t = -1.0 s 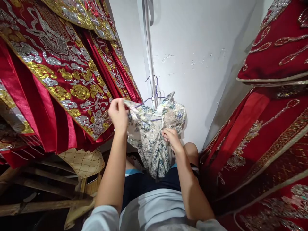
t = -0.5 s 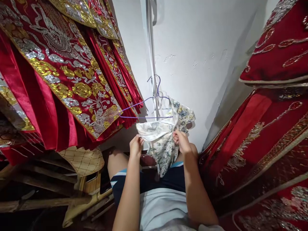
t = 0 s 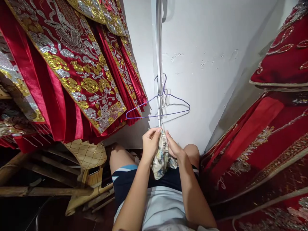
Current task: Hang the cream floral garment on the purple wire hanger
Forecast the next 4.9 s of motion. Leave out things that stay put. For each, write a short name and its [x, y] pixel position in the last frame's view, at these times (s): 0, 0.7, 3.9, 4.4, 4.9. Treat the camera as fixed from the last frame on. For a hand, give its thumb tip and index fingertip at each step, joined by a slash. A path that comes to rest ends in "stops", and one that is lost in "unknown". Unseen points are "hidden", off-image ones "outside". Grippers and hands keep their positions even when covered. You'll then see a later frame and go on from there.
cream floral garment: [162, 156] [154, 144] hidden [159, 130] [149, 136]
left hand: [161, 129]/[162, 130] [132, 146]/[134, 147] unknown
right hand: [164, 131]/[156, 136] [165, 114]/[164, 114] [183, 162]/[171, 153] [184, 154]/[173, 152] [164, 145]/[163, 150]

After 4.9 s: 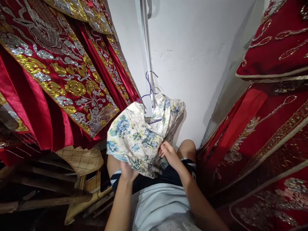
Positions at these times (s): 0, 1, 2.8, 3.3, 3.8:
cream floral garment: [144, 136] [150, 133] [160, 145] [156, 162] [152, 145]
right hand: [160, 144]/[160, 148] [156, 125]/[154, 130] [160, 137]/[160, 144] [158, 153]/[156, 152] [159, 122]/[157, 123]

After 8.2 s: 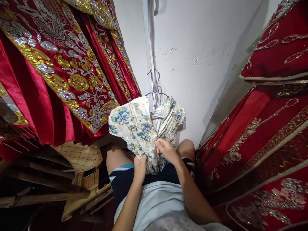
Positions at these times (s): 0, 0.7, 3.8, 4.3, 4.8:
cream floral garment: [147, 132] [155, 128] [153, 158] [172, 151] [170, 157]
left hand: [145, 154]/[146, 152] [159, 143]/[158, 141] [155, 127]/[157, 132] [157, 158]/[157, 149] [147, 157]/[147, 156]

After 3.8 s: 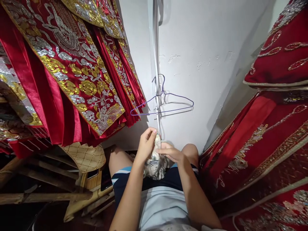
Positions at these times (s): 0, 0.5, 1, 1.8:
cream floral garment: [155, 162] [174, 156] [172, 161] [159, 150]
left hand: [158, 131]/[159, 136] [159, 162]/[159, 153] [150, 161]/[149, 160] [132, 145]/[132, 149]

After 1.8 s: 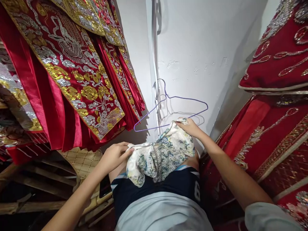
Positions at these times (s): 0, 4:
cream floral garment: [160, 154] [150, 143]
left hand: [133, 150]/[133, 154] [135, 155]/[143, 148]
right hand: [175, 123]/[176, 125] [160, 150]/[161, 157]

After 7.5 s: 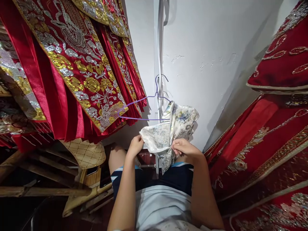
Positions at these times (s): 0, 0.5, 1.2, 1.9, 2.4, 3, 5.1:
cream floral garment: [168, 133] [163, 156] [155, 150] [159, 146] [155, 147] [157, 147] hidden
purple wire hanger: [151, 107] [151, 107] [151, 107] [151, 107] [169, 109] [166, 109] hidden
left hand: [145, 137]/[145, 139] [164, 136]/[165, 136] [136, 149]/[131, 155] [130, 123]/[133, 129] [145, 112]/[145, 104] [142, 109]/[141, 111] unknown
right hand: [172, 148]/[175, 152] [167, 133]/[155, 144] [168, 125]/[164, 118] [175, 120]/[183, 124] [169, 126]/[173, 129] [171, 129]/[170, 123] [159, 160]/[148, 150]

